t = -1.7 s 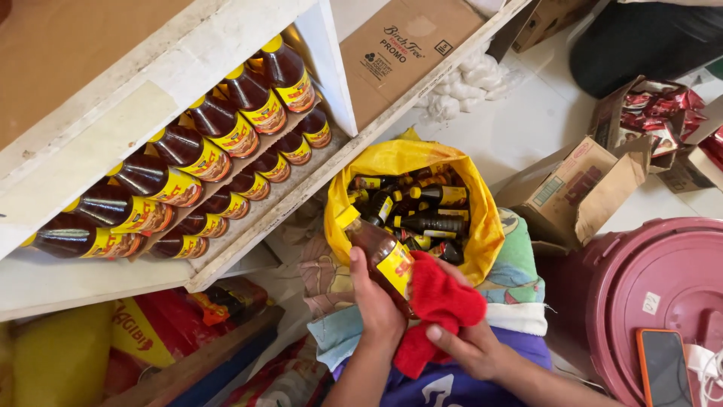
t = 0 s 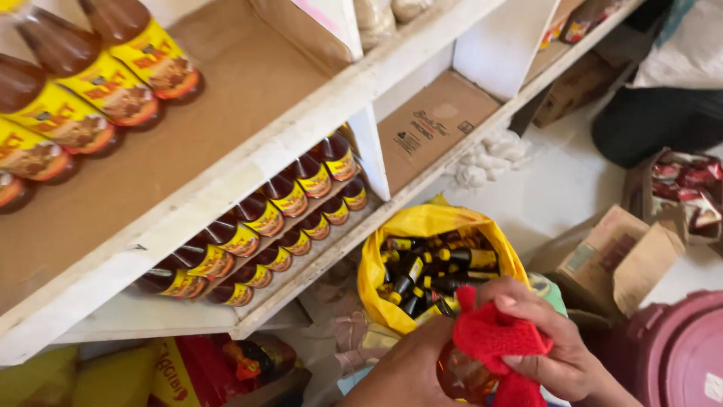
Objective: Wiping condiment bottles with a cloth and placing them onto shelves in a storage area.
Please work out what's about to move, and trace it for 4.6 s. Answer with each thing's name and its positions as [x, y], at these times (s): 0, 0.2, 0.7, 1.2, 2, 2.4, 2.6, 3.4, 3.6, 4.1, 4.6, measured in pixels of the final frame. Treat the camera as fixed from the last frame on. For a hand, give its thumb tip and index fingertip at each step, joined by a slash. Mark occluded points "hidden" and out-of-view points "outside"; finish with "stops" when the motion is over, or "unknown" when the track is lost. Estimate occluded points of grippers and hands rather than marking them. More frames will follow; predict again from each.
red cloth: [499, 343] [525, 312] [442, 259] [324, 125] [303, 126] [302, 126] [290, 129] [472, 271] [479, 287] [457, 267] [471, 266]
amber sauce bottle with yellow cap and label: [465, 373] [436, 341] [258, 145] [200, 41] [185, 37] [179, 32] [179, 47] stops
left hand: outside/[470, 360] [453, 386]/[439, 310] [287, 166]/[237, 85] [223, 63]/[172, 2] [236, 131]/[212, 103] [234, 133]/[218, 111] [240, 120]/[231, 115] unknown
right hand: [515, 367]/[497, 319] [532, 317]/[518, 283] [365, 210]/[332, 124] [241, 101]/[228, 45] [232, 93]/[233, 59] [227, 92]/[230, 38] [220, 69]/[231, 11] [476, 241]/[469, 228] [467, 250]/[457, 242] [421, 243]/[420, 222] [419, 261]/[412, 246]

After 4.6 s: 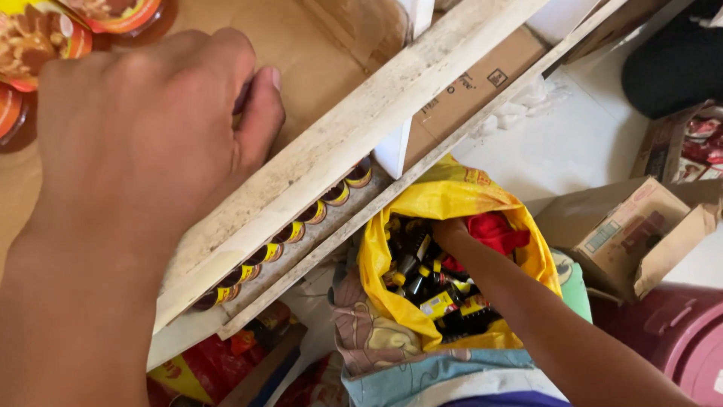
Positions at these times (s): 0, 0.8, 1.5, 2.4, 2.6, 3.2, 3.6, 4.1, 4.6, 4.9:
red cloth: [493, 235] [514, 299] [628, 406] [536, 405] [552, 391] outside outside outside [542, 393] outside
amber sauce bottle with yellow cap and label: hidden [468, 252] [503, 357] [499, 350] outside [494, 365] [494, 368] [491, 372] outside outside
left hand: [258, 75]/[209, 109] [132, 96]/[143, 83] [512, 374]/[500, 314] [491, 375]/[489, 320] [512, 386]/[507, 332] [488, 389]/[492, 335] [502, 400]/[482, 340] [507, 395]/[462, 335] outside/[450, 359] outside/[438, 378]
right hand: [435, 226]/[428, 208] [481, 264]/[489, 238] [632, 346]/[618, 293] [508, 393]/[536, 330] [520, 379]/[544, 311] outside/[526, 349] outside/[538, 351] outside/[560, 377] outside/[544, 360] [539, 388]/[498, 343]

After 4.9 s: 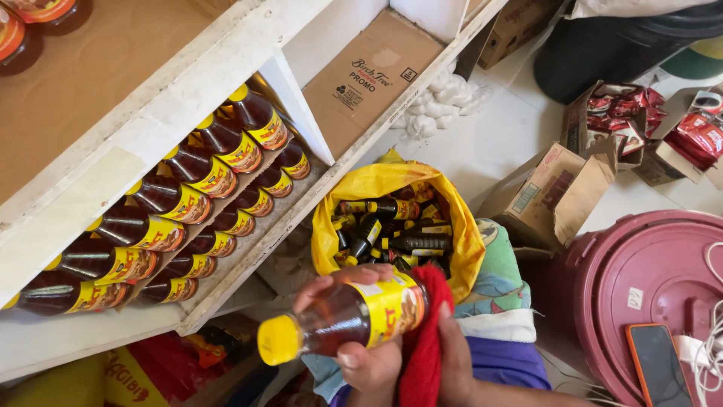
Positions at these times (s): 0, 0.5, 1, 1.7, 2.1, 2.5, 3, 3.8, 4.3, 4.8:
red cloth: [425, 337] [416, 345] [410, 349] [415, 345] [396, 320] [402, 312] [424, 315] [417, 322] [404, 316] [427, 307]
amber sauce bottle with yellow cap and label: [352, 315] [361, 323] [352, 314] [339, 295] [373, 291] [393, 317] [402, 304] [383, 297] [370, 301] [405, 295]
left hand: [341, 353]/[321, 277] [363, 357]/[339, 285] [339, 337]/[328, 274] [318, 308]/[325, 257] [349, 305]/[354, 269] [379, 306]/[389, 281] [383, 313]/[392, 287] [364, 310]/[370, 283] [362, 310]/[360, 274] [401, 325]/[396, 282]
right hand: [448, 309]/[415, 284] [434, 306]/[409, 297] [426, 304]/[400, 290] [432, 324]/[409, 307] [384, 353]/[397, 290] [394, 323]/[402, 254] [407, 328]/[439, 258] [406, 337]/[425, 275] [398, 338]/[407, 270] [416, 305]/[427, 241]

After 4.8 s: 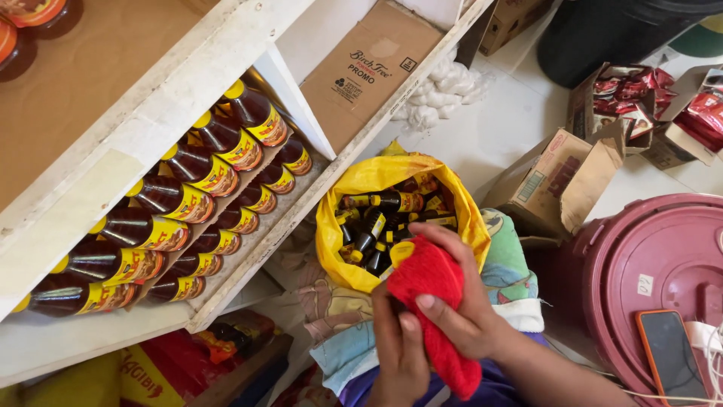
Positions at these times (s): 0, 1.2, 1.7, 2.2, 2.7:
red cloth: [432, 300] [440, 311] [466, 285] [458, 288] [437, 287]
amber sauce bottle with yellow cap and label: [409, 288] [392, 292] [429, 293] [425, 293] [399, 290]
left hand: [406, 319]/[400, 275] [408, 293]/[376, 251] [454, 308]/[413, 266] [444, 316]/[409, 272] [408, 308]/[384, 274]
right hand: [420, 298]/[429, 234] [446, 319]/[445, 274] [462, 285]/[450, 232] [466, 298]/[464, 253] [454, 318]/[432, 251]

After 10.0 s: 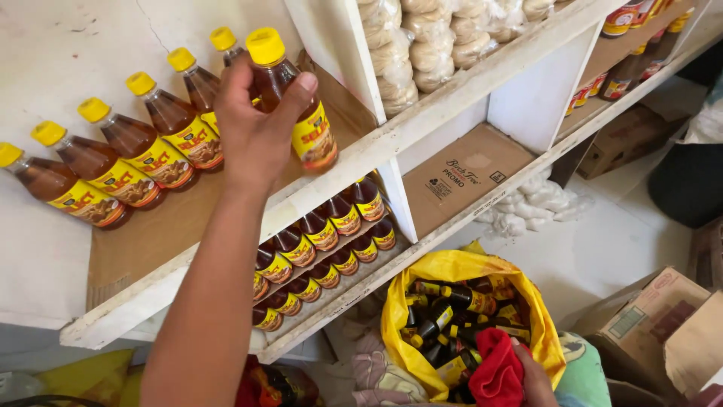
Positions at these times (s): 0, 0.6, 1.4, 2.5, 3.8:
red cloth: [496, 366] [496, 366] [498, 372] [499, 382] [497, 359]
amber sauce bottle with yellow cap and label: [294, 106] [302, 95] [297, 76] [337, 74] hidden
left hand: [303, 78]/[277, 66] [314, 115]/[284, 20] [285, 90]/[266, 6] [355, 120]/[314, 95] [479, 305]/[481, 302]
right hand: [518, 341]/[501, 336] [517, 343]/[502, 339] [519, 348]/[504, 346] [515, 347]/[502, 337] [498, 332]/[488, 335]

